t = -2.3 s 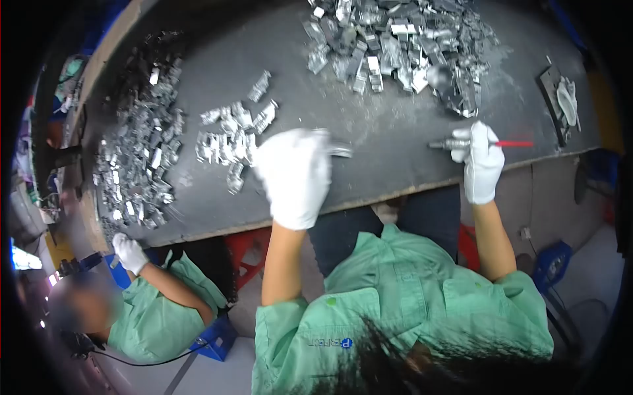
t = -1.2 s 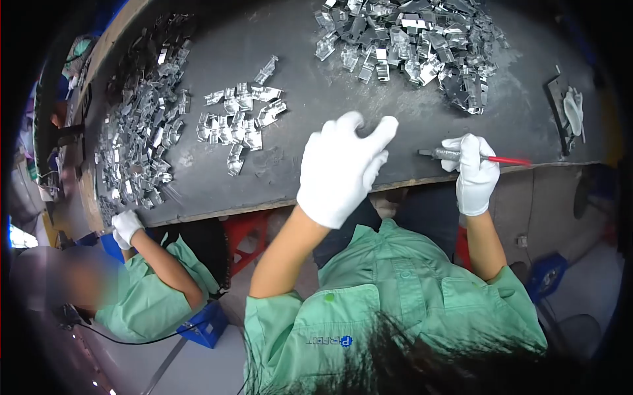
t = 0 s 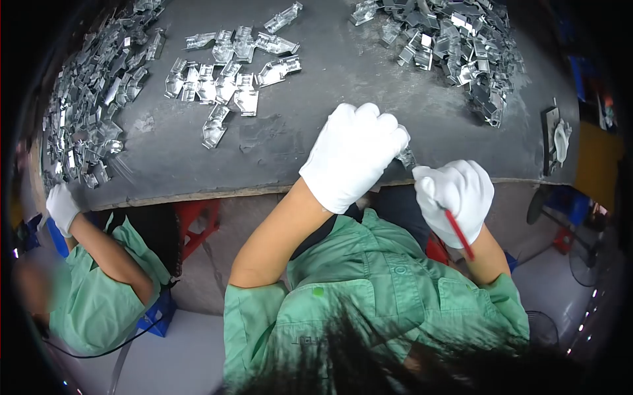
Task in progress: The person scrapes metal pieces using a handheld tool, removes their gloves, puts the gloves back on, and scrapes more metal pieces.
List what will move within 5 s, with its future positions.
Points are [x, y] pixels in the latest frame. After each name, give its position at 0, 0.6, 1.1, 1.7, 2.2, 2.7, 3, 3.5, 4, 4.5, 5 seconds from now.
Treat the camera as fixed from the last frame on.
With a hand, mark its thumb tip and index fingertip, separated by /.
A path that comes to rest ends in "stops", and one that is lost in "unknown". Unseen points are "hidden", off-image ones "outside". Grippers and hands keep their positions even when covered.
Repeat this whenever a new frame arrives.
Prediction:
red-handled scraping tool: [445, 210] [446, 213] [470, 155] [477, 163] [509, 175] [516, 167] [528, 166] [503, 161] [488, 185] [433, 216] [464, 193]
shiny bent metal piece: [404, 154] [404, 155] [400, 152] [400, 154] [346, 121] [269, 82] stops
shiny bent metal piece: hidden hidden hidden hidden hidden hidden [427, 119] [400, 143] [397, 155] stops
left hand: [384, 147]/[401, 136] [381, 144]/[401, 136] [382, 143]/[404, 136] [382, 142]/[405, 134] [329, 117]/[347, 100] [495, 115]/[497, 96] [415, 121]/[413, 108] [407, 142]/[410, 115] [386, 143]/[400, 130] [378, 145]/[398, 137] [379, 144]/[396, 139]
right hand: [414, 171]/[426, 174] [423, 168]/[427, 175] [455, 132]/[436, 143] [453, 139]/[441, 151] [498, 157]/[485, 160] [525, 155]/[509, 149] [533, 151]/[517, 135] [497, 146]/[484, 119] [477, 163]/[458, 160] [412, 174]/[423, 185] [444, 166]/[438, 175]

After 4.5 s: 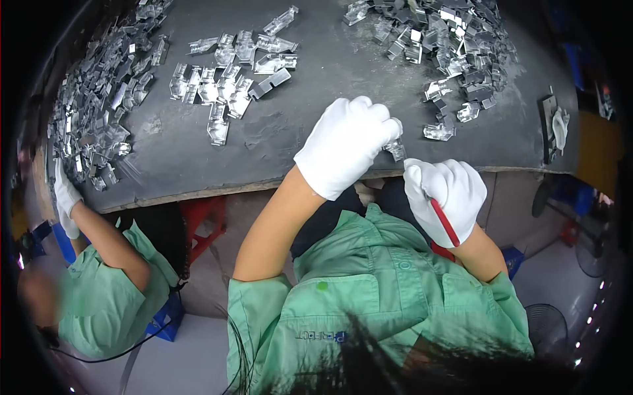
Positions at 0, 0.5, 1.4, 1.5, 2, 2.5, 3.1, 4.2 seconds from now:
red-handled scraping tool: [432, 201] [462, 178] [441, 197] [448, 194] [461, 159] [473, 158] [463, 171] [468, 168]
right hand: [410, 162]/[420, 171] [440, 153]/[436, 163] [416, 161]/[423, 173] [421, 155]/[423, 162] [447, 136]/[428, 145] [451, 135]/[438, 145] [422, 152]/[425, 157] [438, 149]/[432, 149]

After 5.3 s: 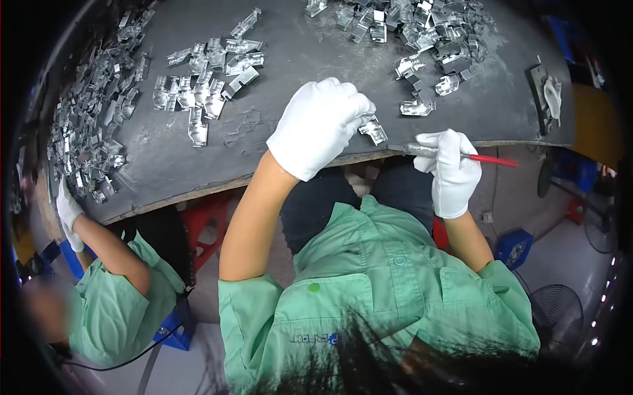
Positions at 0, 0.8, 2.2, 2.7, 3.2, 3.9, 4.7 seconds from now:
red-handled scraping tool: [455, 154] [438, 166] [467, 140] [479, 134] [474, 141] [418, 166] [431, 113]
shiny bent metal piece: [372, 129] [374, 131] [350, 119] [250, 92] stops
shiny bent metal piece: [416, 109] [416, 109] [416, 109] [415, 115] [369, 111] [371, 124] [372, 125]
left hand: [361, 120]/[367, 111] [355, 122]/[368, 110] [321, 102]/[334, 90] [414, 124]/[415, 101] [364, 107]/[377, 86] [350, 117]/[366, 105] [352, 115]/[364, 105]
right hand: [440, 129]/[422, 137] [411, 132]/[406, 140] [478, 120]/[454, 119] [469, 115]/[456, 112] [455, 119]/[445, 112] [387, 138]/[395, 142] [416, 101]/[408, 118]

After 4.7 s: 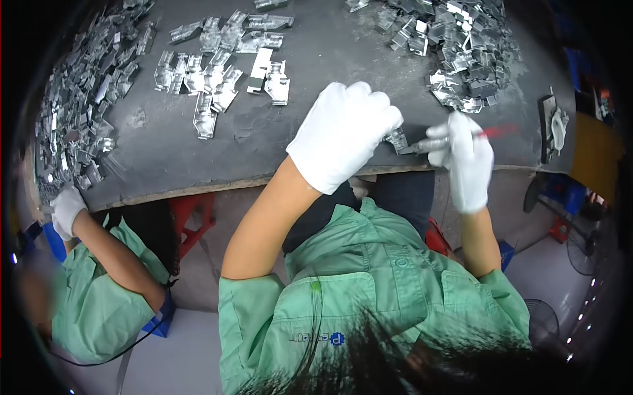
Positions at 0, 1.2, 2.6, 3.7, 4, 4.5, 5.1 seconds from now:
red-handled scraping tool: [459, 139] [419, 212] [508, 153] [436, 193] [471, 155] [454, 136] [453, 188]
shiny bent metal piece: [397, 139] [392, 138] [301, 26] stops
shiny bent metal piece: [447, 98] [447, 98] [447, 98] [392, 139] stops
left hand: [378, 126]/[394, 118] [379, 125]/[396, 117] [419, 105]/[440, 81] [374, 127]/[391, 119] stops
right hand: [447, 124]/[435, 139] [390, 170]/[406, 167] [523, 142]/[500, 136] [408, 159]/[417, 167] [456, 127]/[437, 137] [450, 123]/[433, 135] [410, 155]/[416, 160]

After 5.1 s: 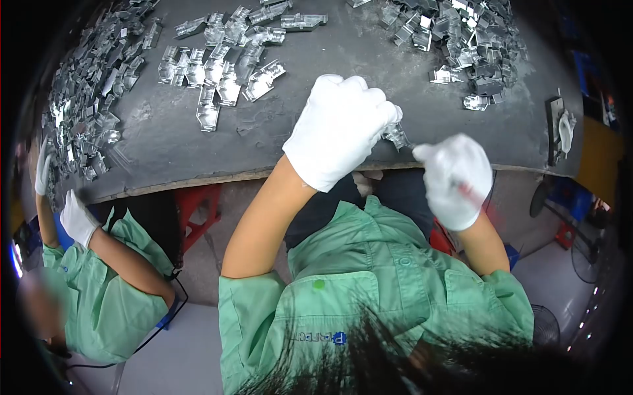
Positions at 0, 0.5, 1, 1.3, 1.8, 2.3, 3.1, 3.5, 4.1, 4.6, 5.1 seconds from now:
red-handled scraping tool: [457, 186] [457, 182] [468, 138] [418, 199] [412, 211] [465, 148] [458, 152] [510, 145] [502, 160] [464, 176] [466, 144]
shiny bent metal piece: [397, 135] [394, 135] [391, 136] [392, 134] [389, 135] [388, 135] [392, 135] [296, 57] [294, 49] stops
shiny bent metal piece: [448, 75] [448, 75] [448, 75] [448, 75] [448, 75] [448, 75] [448, 75] [448, 75] [399, 130] [392, 140] [397, 141]
left hand: [381, 124]/[394, 116] [379, 124]/[397, 115] [382, 123]/[397, 116] [380, 126]/[398, 114] [378, 123]/[399, 116] [381, 124]/[401, 115] [383, 124]/[396, 116] [333, 69]/[343, 55] [393, 115]/[404, 104] [379, 126]/[397, 120] [379, 123]/[395, 118]
right hand: [414, 151]/[419, 155] [428, 154]/[430, 159] [447, 113]/[431, 130] [406, 157]/[412, 162] [395, 167]/[402, 175] [424, 139]/[432, 147] [422, 134]/[425, 135] [518, 126]/[495, 121] [510, 142]/[488, 142] [427, 153]/[433, 156] [461, 124]/[443, 137]

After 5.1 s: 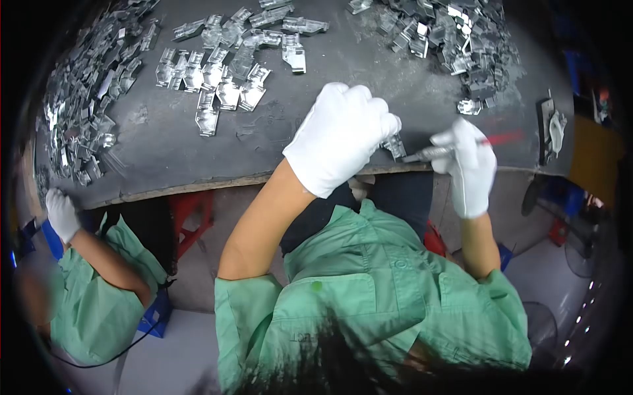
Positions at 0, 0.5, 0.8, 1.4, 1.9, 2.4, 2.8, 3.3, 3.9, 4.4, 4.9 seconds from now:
red-handled scraping tool: [461, 147] [456, 150] [463, 154] [378, 208] [447, 184] [454, 158] [524, 168] [504, 163] [489, 166] [482, 167] [447, 181]
shiny bent metal piece: [394, 145] [394, 147] [392, 145] [391, 142] [390, 143] [388, 144] [274, 72] stops
shiny bent metal piece: [470, 107] [470, 107] [470, 107] [470, 107] [470, 107] [470, 107] [470, 107] [383, 120] [383, 67] [393, 140] [397, 139]
left hand: [376, 128]/[392, 122] [378, 133]/[393, 127] [376, 131]/[398, 125] [375, 129]/[397, 122] [376, 128]/[399, 125] [376, 128]/[394, 123] [459, 120]/[466, 100] [400, 135]/[385, 126] [388, 82]/[377, 59] [388, 130]/[392, 106] [380, 125]/[392, 118]
right hand: [456, 128]/[438, 140] [446, 125]/[430, 138] [451, 130]/[431, 144] [384, 182]/[402, 186] [404, 165]/[414, 167] [433, 141]/[426, 144] [538, 161]/[519, 153] [516, 147]/[494, 144] [494, 143]/[468, 147] [468, 141]/[449, 152] [417, 150]/[426, 163]

